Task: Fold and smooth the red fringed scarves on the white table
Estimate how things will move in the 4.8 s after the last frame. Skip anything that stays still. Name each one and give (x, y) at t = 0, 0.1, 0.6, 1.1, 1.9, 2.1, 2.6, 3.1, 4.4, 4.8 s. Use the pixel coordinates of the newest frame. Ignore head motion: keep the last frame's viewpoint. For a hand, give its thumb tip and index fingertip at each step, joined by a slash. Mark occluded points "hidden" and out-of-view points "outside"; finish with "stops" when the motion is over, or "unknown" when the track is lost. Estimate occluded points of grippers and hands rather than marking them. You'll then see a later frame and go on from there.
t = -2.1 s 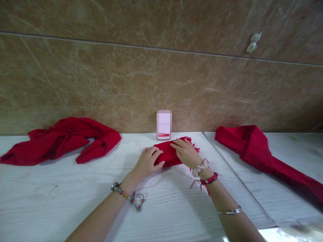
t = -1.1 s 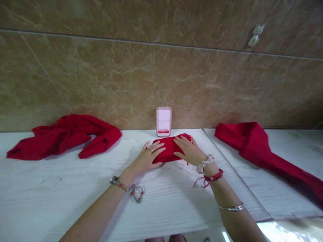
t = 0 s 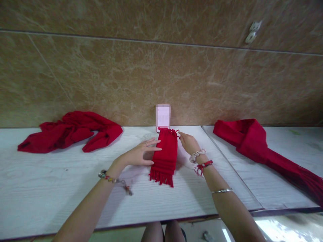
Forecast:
red fringed scarf: (165, 156) (165, 156) (166, 163) (156, 148) (151, 143) (151, 144) (160, 147) (155, 150) stops
left hand: (153, 160)/(161, 151) (150, 162)/(161, 151) (161, 174)/(175, 160) (154, 156)/(162, 141) (143, 143)/(150, 132) (141, 143)/(148, 132) (139, 147)/(148, 137) (129, 149)/(142, 140) (156, 151)/(155, 145) (154, 151)/(154, 144)
right hand: (179, 137)/(176, 134) (175, 138)/(172, 136) (177, 135)/(172, 132) (169, 157)/(171, 142) (173, 158)/(173, 147) (185, 159)/(183, 148) (213, 158)/(210, 147) (183, 158)/(180, 149) (193, 149)/(190, 140) (205, 151)/(203, 145)

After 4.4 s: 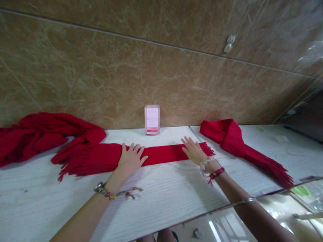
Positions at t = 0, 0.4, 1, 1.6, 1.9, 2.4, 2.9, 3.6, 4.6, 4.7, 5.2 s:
red fringed scarf: (146, 155) (146, 154) (135, 156) (134, 157) (135, 156) (130, 155) (153, 155) (144, 158) (136, 155) (135, 155) (138, 150)
left hand: (146, 155)/(145, 148) (144, 155)/(143, 148) (161, 171)/(164, 160) unknown
right hand: (183, 149)/(180, 141) (194, 150)/(191, 144) (208, 150)/(207, 150) (209, 152)/(207, 150) (194, 150)/(191, 148) (195, 146)/(191, 144) (114, 155)/(113, 149) (94, 154)/(94, 158) (141, 160)/(136, 149) (142, 156)/(135, 151) (180, 136)/(169, 129)

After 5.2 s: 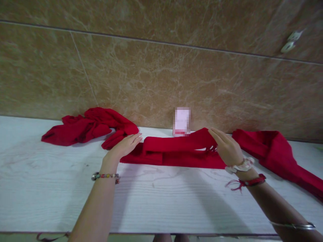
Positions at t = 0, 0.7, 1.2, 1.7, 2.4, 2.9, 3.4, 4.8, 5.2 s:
red fringed scarf: (169, 149) (175, 153) (177, 156) (170, 152) (168, 154) (169, 151) (165, 152) stops
left hand: (142, 138)/(143, 134) (159, 161)/(164, 150) (167, 163)/(174, 159) (165, 162)/(180, 161) (200, 161)/(206, 155) (199, 145)/(205, 140) (193, 163)/(201, 159) (204, 169)/(207, 160) (207, 171)/(208, 160)
right hand: (214, 142)/(202, 133) (226, 153)/(214, 148) (225, 161)/(212, 155) (229, 161)/(218, 156) (234, 156)/(221, 150) (241, 155)/(229, 147) (243, 153)/(231, 147) (238, 154)/(227, 148) (235, 162)/(232, 163)

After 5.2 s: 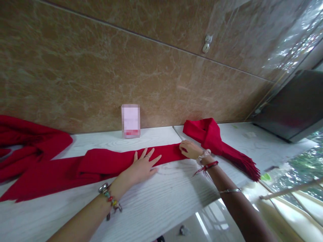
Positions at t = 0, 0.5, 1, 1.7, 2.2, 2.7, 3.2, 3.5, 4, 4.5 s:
right hand: (183, 152)/(181, 153) (187, 157)/(186, 159) (188, 158)/(184, 159) (195, 153)/(192, 154) (187, 150)/(183, 151) (183, 147)/(180, 149) (174, 153)/(170, 146) (182, 150)/(179, 142) (181, 154)/(171, 151) (182, 155)/(172, 152)

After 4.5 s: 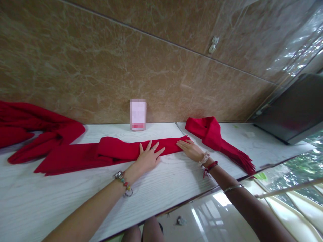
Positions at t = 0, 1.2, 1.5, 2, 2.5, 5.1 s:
red fringed scarf: (119, 151) (120, 151) (121, 151) (122, 150) (123, 151) (119, 164)
left hand: (159, 157)/(164, 149) (160, 158)/(165, 150) (160, 157)/(165, 150) (160, 158)/(165, 149) (160, 158)/(162, 149) outside
right hand: (184, 148)/(175, 145) (175, 143)/(171, 138) (189, 141)/(185, 137) (180, 142)/(177, 139) (169, 148)/(167, 141) (157, 165)/(150, 154)

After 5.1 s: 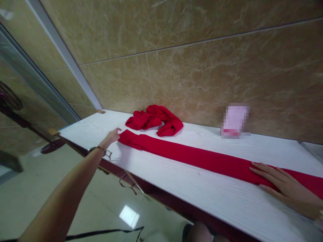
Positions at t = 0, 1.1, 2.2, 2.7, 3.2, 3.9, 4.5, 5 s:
red fringed scarf: (212, 161) (188, 152) (192, 154) (193, 154) (194, 155) (200, 157) (185, 155) (186, 154)
left hand: (122, 136)/(123, 132) (110, 136)/(115, 131) (112, 140)/(124, 136) (133, 147)/(142, 145) (135, 151)/(143, 145) (156, 146)/(161, 140) (173, 147)/(176, 142) (246, 184)/(253, 174)
right hand: (258, 186)/(245, 168) (171, 162)/(165, 153) (176, 159)/(167, 158) (175, 158)/(166, 156) (173, 161)/(165, 158) (174, 157)/(170, 149) (320, 190)/(305, 175) (317, 189)/(302, 174)

